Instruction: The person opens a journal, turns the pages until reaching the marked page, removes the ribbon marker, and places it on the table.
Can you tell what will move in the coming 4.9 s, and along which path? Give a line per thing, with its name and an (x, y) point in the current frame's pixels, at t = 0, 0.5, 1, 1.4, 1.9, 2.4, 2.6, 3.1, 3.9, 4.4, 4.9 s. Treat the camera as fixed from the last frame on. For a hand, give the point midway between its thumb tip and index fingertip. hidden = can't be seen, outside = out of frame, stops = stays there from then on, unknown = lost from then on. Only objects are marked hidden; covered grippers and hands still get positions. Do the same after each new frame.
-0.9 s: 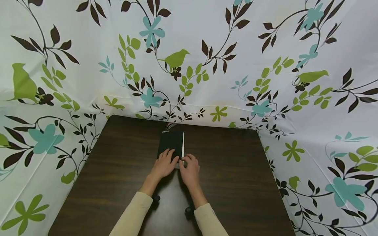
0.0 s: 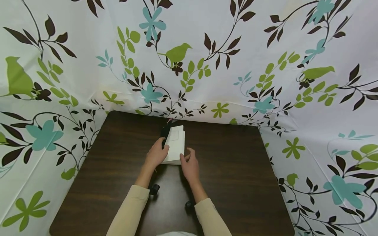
black journal with white pages: (173, 145) (172, 143) (170, 143) (166, 143) (164, 142) (165, 143) (164, 143) (164, 142) (167, 142) (163, 143) (162, 143)
left hand: (163, 142) (159, 139) (154, 140) (147, 142) (144, 143) (145, 144) (144, 144) (145, 148) (149, 151) (146, 151) (144, 154)
right hand: (181, 153) (165, 153) (157, 156) (166, 157) (168, 160) (175, 148) (178, 148) (168, 147) (155, 154) (165, 161) (166, 161)

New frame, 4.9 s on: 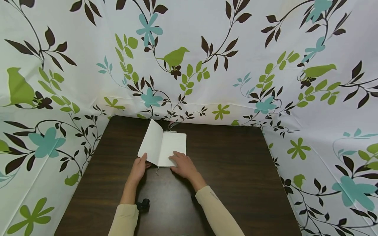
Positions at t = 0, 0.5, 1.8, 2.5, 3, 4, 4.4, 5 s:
right hand: (167, 164) (170, 167) (155, 158) (157, 161) (166, 163) (170, 167) stops

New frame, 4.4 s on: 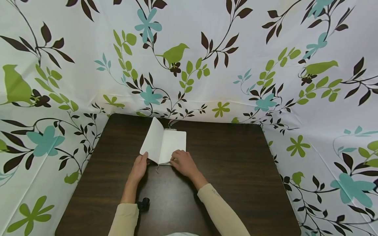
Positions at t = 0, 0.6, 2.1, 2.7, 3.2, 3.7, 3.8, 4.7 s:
right hand: (168, 164) (169, 163) (154, 155) (156, 157) (167, 159) (171, 159) (173, 154) (154, 155)

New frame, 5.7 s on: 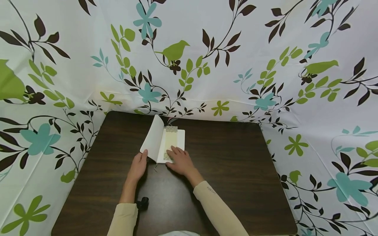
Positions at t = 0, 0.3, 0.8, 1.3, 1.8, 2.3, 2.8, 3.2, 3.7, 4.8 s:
cream bookmark with pink tassel: (171, 142) (170, 144) (176, 141) (198, 138) (194, 142) stops
right hand: (164, 159) (163, 163) (182, 151) (196, 150) (189, 158) (170, 157) (167, 159) (169, 161) (169, 160) (170, 157)

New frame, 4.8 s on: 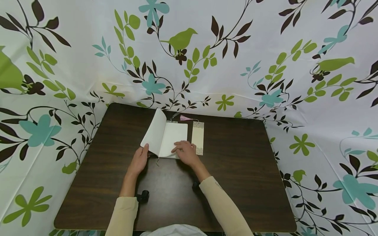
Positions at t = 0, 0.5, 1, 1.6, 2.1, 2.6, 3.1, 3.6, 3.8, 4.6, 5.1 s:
right hand: (173, 152) (174, 143) (176, 139) (156, 143) (166, 150) (170, 154) (172, 157) (182, 142) (175, 142) (158, 149) (169, 156)

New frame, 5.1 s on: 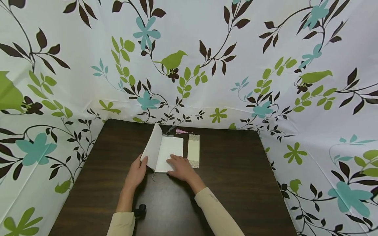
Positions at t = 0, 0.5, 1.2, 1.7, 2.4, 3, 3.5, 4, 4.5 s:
right hand: (165, 168) (165, 169) (168, 168) (174, 151) (152, 161) (163, 165) (165, 168) (169, 162) (163, 156)

